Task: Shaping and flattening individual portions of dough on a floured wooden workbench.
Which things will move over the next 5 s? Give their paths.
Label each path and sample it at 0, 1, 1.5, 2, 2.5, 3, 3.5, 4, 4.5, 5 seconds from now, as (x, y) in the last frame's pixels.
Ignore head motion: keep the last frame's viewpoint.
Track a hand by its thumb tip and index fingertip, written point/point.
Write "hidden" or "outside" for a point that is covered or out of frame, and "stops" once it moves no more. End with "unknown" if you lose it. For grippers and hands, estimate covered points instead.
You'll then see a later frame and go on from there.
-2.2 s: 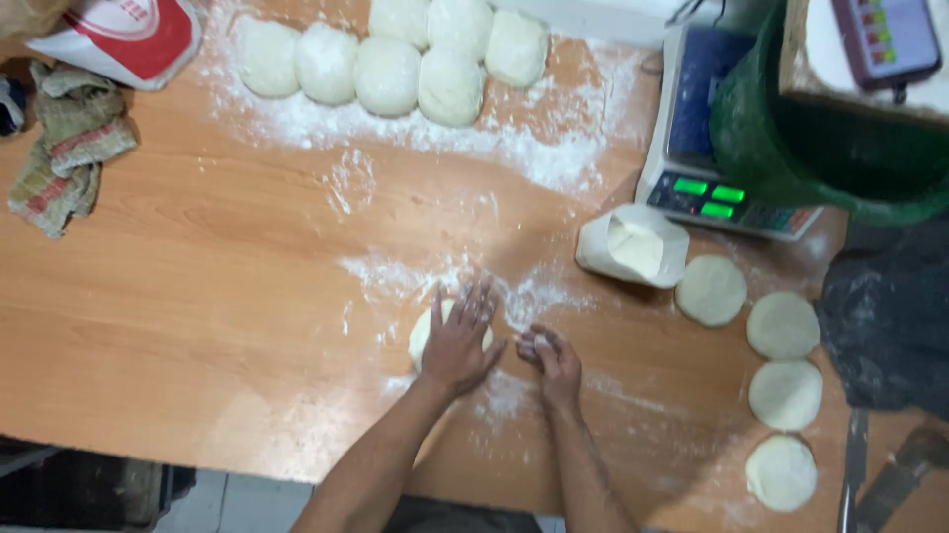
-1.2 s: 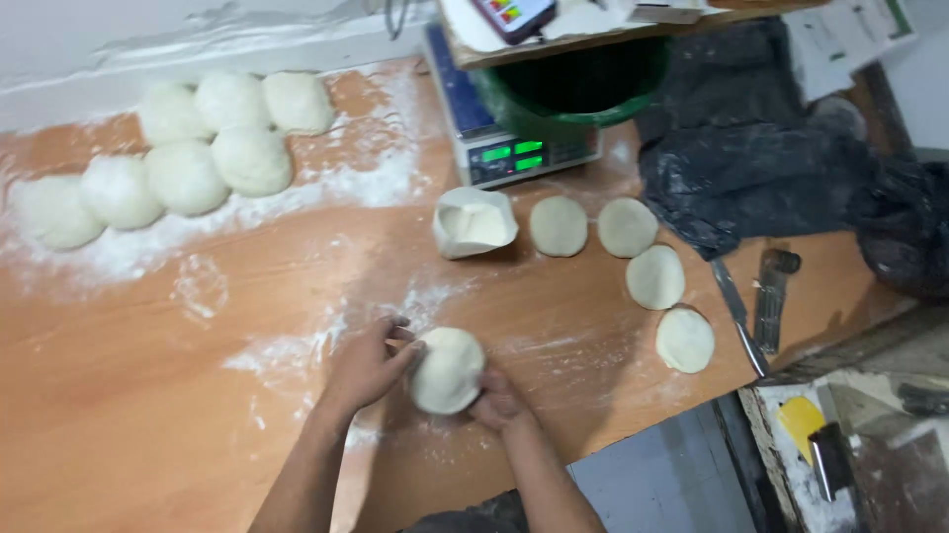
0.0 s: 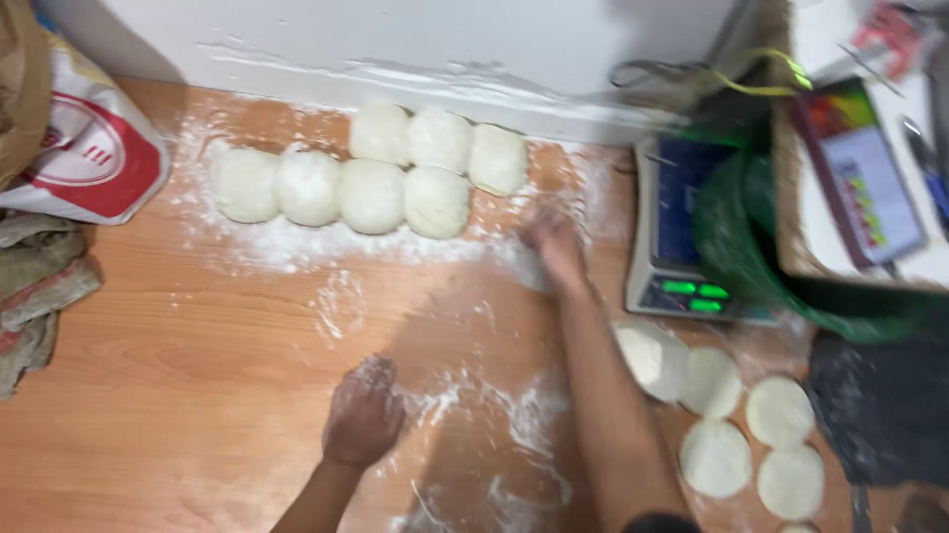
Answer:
white dough portion: (497, 158) (493, 358) (469, 455) (474, 472) (481, 486) (491, 498) (487, 489) (488, 501) outside outside
left hand: (399, 395)/(388, 361) (395, 398)/(385, 367) (466, 461)/(448, 427) (463, 436)/(467, 415) (463, 474)/(461, 445) (516, 475)/(500, 432) (532, 456)/(508, 407) (483, 471)/(456, 427) (516, 531)/(531, 485) (419, 481)/(417, 450)
right hand: (534, 220)/(530, 225) (511, 354)/(510, 330) (482, 432)/(478, 411) (497, 460)/(497, 432) (509, 442)/(509, 415) (541, 492)/(533, 470) (544, 479)/(534, 467) (533, 469)/(530, 449) (538, 528)/(522, 465) outside

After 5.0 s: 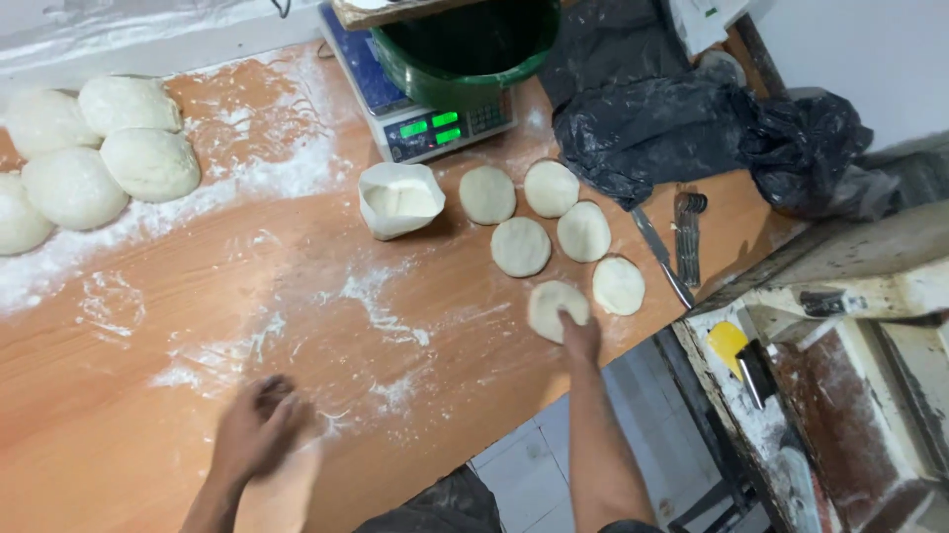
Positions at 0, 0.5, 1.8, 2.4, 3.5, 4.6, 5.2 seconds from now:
white dough portion: (151, 163) (151, 163) (192, 181) (291, 384) (333, 387) (337, 383) (339, 394)
left hand: (290, 398)/(280, 379) (201, 371)/(167, 356) (192, 367)/(153, 346) (261, 413)/(225, 391) (298, 369)/(295, 349) (372, 365)/(345, 334) (379, 365)/(345, 335)
right hand: (559, 310)/(572, 303) (549, 319)/(557, 318) (206, 158)/(202, 164) (319, 357)/(334, 336) (356, 371)/(351, 347) (421, 355)/(410, 347) (426, 347)/(415, 345)

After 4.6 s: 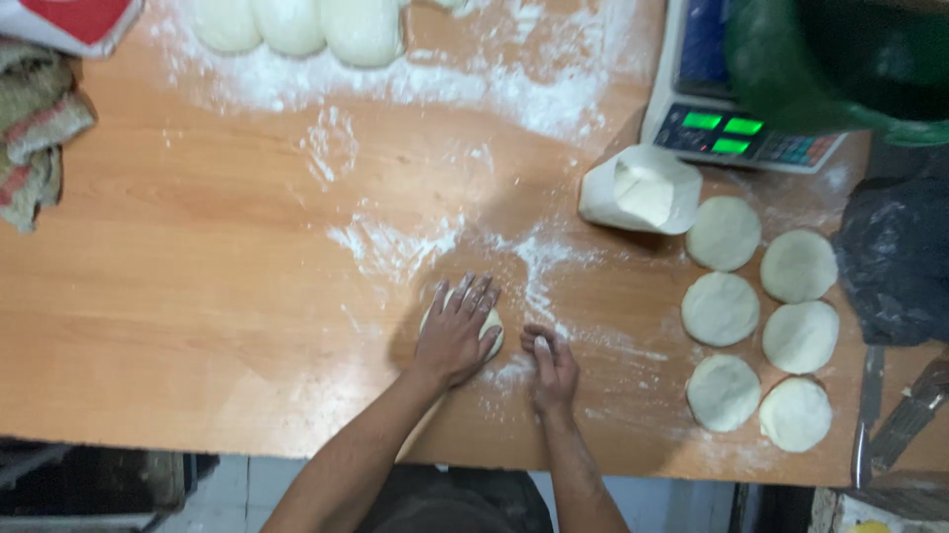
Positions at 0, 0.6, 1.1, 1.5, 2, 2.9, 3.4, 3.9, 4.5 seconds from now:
white dough portion: (463, 329) (460, 340) (462, 322) (462, 328) (466, 323) (459, 324) (465, 337) (467, 331) (509, 371)
left hand: (500, 331)/(492, 286) (508, 337)/(491, 288) (435, 338)/(415, 311) (423, 323)/(406, 296) (459, 323)/(453, 291) (508, 324)/(478, 278) (477, 334)/(469, 289) (493, 342)/(471, 289) (506, 378)/(512, 347)
right hand: (542, 345)/(535, 329) (551, 341)/(540, 330) (475, 268)/(467, 260) (440, 280)/(431, 277) (481, 316)/(479, 290) (534, 326)/(529, 310) (520, 324)/(522, 302) (604, 302)/(634, 285) (556, 337)/(529, 313)

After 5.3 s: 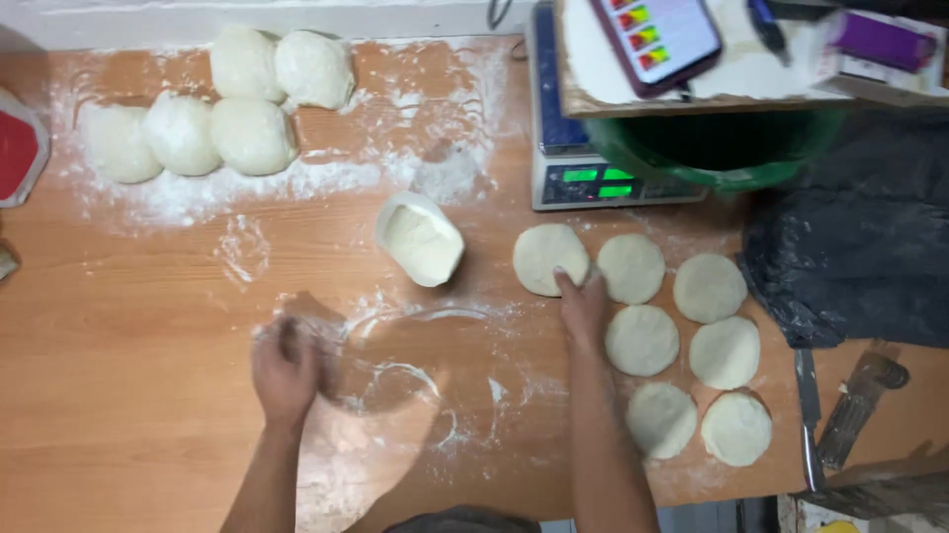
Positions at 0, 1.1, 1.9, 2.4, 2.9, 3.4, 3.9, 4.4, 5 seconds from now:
white dough portion: (314, 70) (307, 90) (317, 390) (298, 477) (296, 462) (384, 397) (355, 398) (360, 396) (362, 400)
left hand: (314, 343)/(295, 327) (284, 333)/(246, 308) (283, 360)/(259, 330) (279, 477)/(287, 432) (285, 475)/(294, 433) (375, 410)/(370, 371) (332, 427)/(311, 393) (352, 399)/(338, 368) (370, 381)/(360, 356)
right hand: (557, 278)/(575, 263) (279, 74)/(313, 56) (309, 380)/(319, 335) (434, 217)/(433, 210) (410, 321)/(415, 301) (390, 390)/(394, 375) (406, 270)/(415, 253) (410, 355)/(404, 342) (429, 380)/(429, 362)

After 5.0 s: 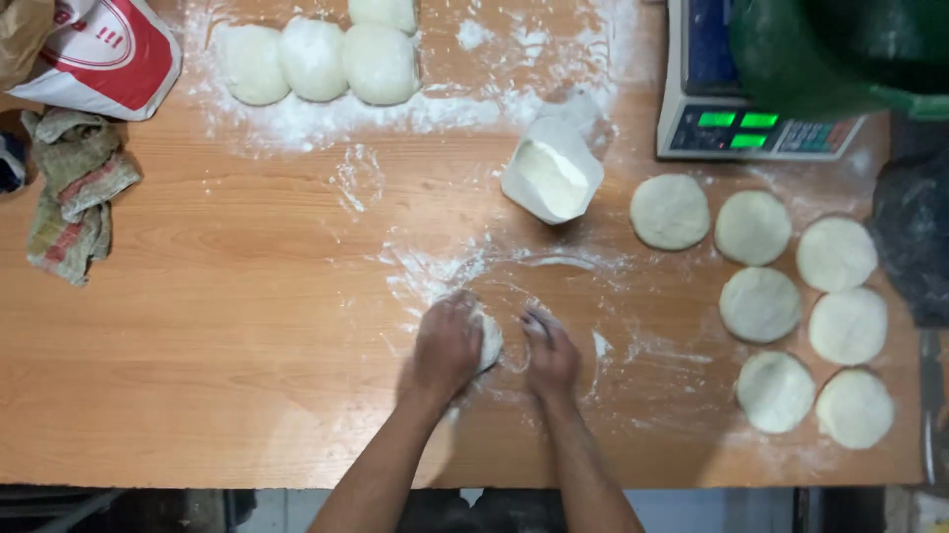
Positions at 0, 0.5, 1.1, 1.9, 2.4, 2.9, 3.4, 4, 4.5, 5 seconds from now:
white dough portion: (472, 339) (476, 336) (476, 360) (595, 364) (667, 297) (673, 287) stops
white dough portion: (380, 64) (380, 64) (380, 64) (380, 64) (380, 64) (380, 64) (380, 64) (358, 67) (428, 264) (443, 357)
left hand: (478, 322)/(469, 296) (500, 310)/(487, 268) (483, 346)/(438, 300) (582, 379)/(581, 349) (621, 300)/(614, 263) (364, 295)/(330, 270) (337, 298)/(294, 271) (336, 295)/(291, 270) (333, 294)/(289, 269) (431, 370)/(411, 337)
right hand: (534, 329)/(532, 312) (569, 351)/(560, 342) (557, 348)/(551, 336) (603, 366)/(586, 346) (677, 310)/(678, 296) (673, 331)/(691, 317) (431, 68)/(431, 78) (360, 28)/(385, 47) (433, 256)/(437, 234) (473, 327)/(480, 311)

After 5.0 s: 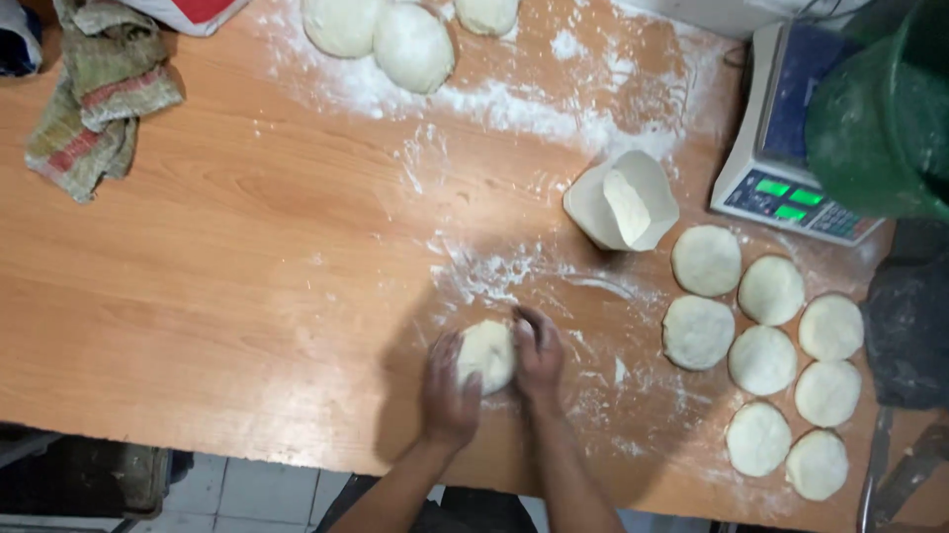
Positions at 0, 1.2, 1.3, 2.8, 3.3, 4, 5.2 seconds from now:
white dough portion: (485, 357) (509, 346) (504, 358) (506, 360) (508, 352) (521, 373) (492, 372)
left hand: (471, 368)/(458, 331) (492, 339)/(497, 313) (486, 323)/(490, 299) (514, 356)/(509, 329) (551, 343)/(531, 296) (537, 359)/(510, 311) (417, 390)/(414, 358)
right hand: (515, 331)/(518, 315) (522, 348)/(534, 320) (518, 362)/(532, 332) (578, 356)/(578, 331) (616, 382)/(603, 369) (606, 381)/(594, 371) (488, 369)/(512, 345)

